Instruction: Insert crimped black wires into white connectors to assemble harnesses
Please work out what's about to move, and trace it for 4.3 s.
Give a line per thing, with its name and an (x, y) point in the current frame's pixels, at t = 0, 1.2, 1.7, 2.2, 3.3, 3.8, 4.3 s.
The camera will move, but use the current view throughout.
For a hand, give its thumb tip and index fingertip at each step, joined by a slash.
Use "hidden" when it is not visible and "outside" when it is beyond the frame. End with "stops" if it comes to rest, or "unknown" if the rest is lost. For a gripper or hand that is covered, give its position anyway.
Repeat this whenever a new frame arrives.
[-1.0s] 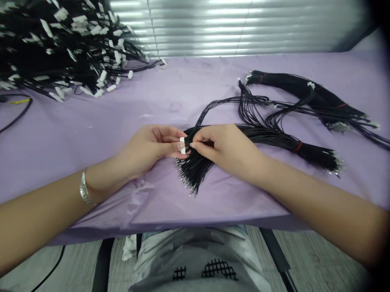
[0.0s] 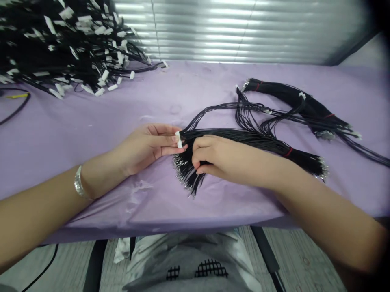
white connector with attached black wires: (179, 140) (180, 145) (181, 145) stops
left hand: (180, 140)/(183, 132) (185, 147)/(186, 138) (185, 148)/(186, 139) (185, 147)/(186, 138) (188, 148)/(187, 141) (187, 152)/(187, 142) (187, 153)/(188, 143)
right hand: (198, 167)/(197, 172) (204, 150)/(203, 155) (204, 152)/(203, 156) (204, 152)/(204, 158) (198, 153)/(202, 159) (200, 153)/(205, 159) (197, 152)/(199, 158)

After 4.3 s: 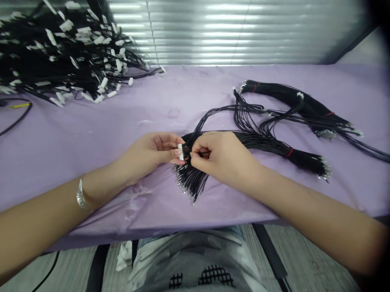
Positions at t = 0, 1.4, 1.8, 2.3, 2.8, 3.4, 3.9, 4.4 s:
white connector with attached black wires: (180, 152) (179, 150) (176, 143) (178, 147) (179, 148) (175, 139) (178, 143) (176, 144)
left hand: (186, 157)/(187, 147) (184, 155)/(185, 145) (179, 145)/(181, 137) (181, 151)/(182, 142) (182, 150)/(182, 142) (179, 144)/(181, 136) (176, 127)/(182, 131) (178, 140)/(183, 135)
right hand: (195, 155)/(198, 162) (193, 152)/(194, 158) (196, 172)/(198, 176) (193, 149)/(191, 150) (195, 148)/(197, 151) (192, 149)/(190, 115) (204, 129)/(199, 134) (189, 151)/(183, 150)

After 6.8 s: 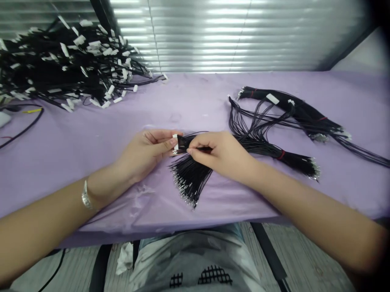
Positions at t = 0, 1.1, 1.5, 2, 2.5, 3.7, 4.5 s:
crimped black wire: (186, 150) (192, 148) (191, 146) (191, 145) (191, 142) (190, 148) (195, 132)
right hand: (192, 151)/(192, 156) (199, 150)/(203, 159) (197, 150)/(198, 156) (198, 147)/(197, 151) (197, 142)/(199, 148) (198, 149)/(199, 153) (204, 135)/(204, 140)

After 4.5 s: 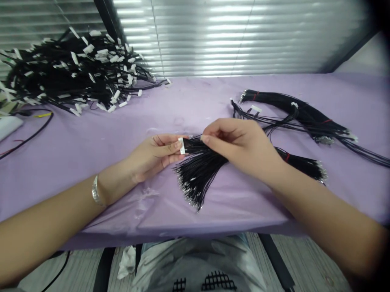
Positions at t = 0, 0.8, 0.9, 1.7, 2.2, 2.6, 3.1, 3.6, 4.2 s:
crimped black wire: (198, 136) (195, 150) (194, 150) (192, 158) (193, 153) (190, 154) hidden hidden hidden
right hand: (207, 139)/(207, 144) (203, 153)/(202, 157) (203, 154)/(202, 158) (198, 156)/(198, 156) (198, 150)/(199, 150) (193, 152)/(193, 154) (202, 173)/(199, 172) (206, 153)/(204, 156) (205, 153)/(203, 160)

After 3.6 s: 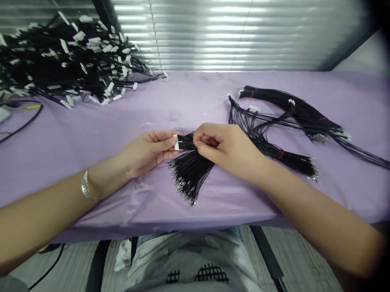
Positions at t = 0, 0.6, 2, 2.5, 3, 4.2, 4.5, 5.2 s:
white connector with attached black wires: (176, 143) (177, 144) (175, 140) (174, 142) (177, 149) (178, 147) (179, 148) (179, 150)
left hand: (178, 142)/(183, 137) (180, 145)/(184, 139) (176, 140)/(179, 135) (179, 142)/(182, 137) (182, 147)/(186, 142) (182, 146)/(185, 141) (184, 148)/(187, 141) (184, 151)/(187, 145)
right hand: (200, 149)/(198, 152) (199, 149)/(197, 155) (193, 169)/(193, 174) (195, 156)/(196, 159) (199, 151)/(200, 155) (201, 153)/(200, 158) (200, 152)/(199, 157) (197, 153)/(196, 159)

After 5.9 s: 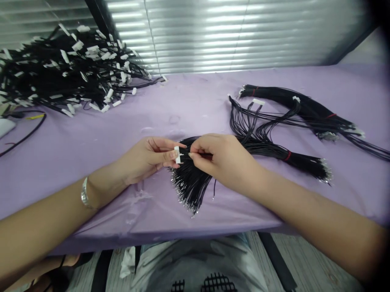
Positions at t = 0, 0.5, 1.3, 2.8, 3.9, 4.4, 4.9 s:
white connector with attached black wires: (177, 155) (177, 156) (178, 159) (177, 161) (178, 154) (175, 148) (173, 144)
left hand: (184, 155)/(186, 148) (182, 156)/(186, 149) (184, 159)/(187, 149) (186, 160)/(190, 157) (181, 154)/(183, 147) (179, 147)/(184, 139) (175, 145)/(180, 136)
right hand: (195, 156)/(193, 161) (197, 159)/(195, 163) (191, 159)/(192, 165) (189, 132)/(189, 135) (192, 176)/(192, 184) (193, 161)/(187, 163) (208, 161)/(201, 165)

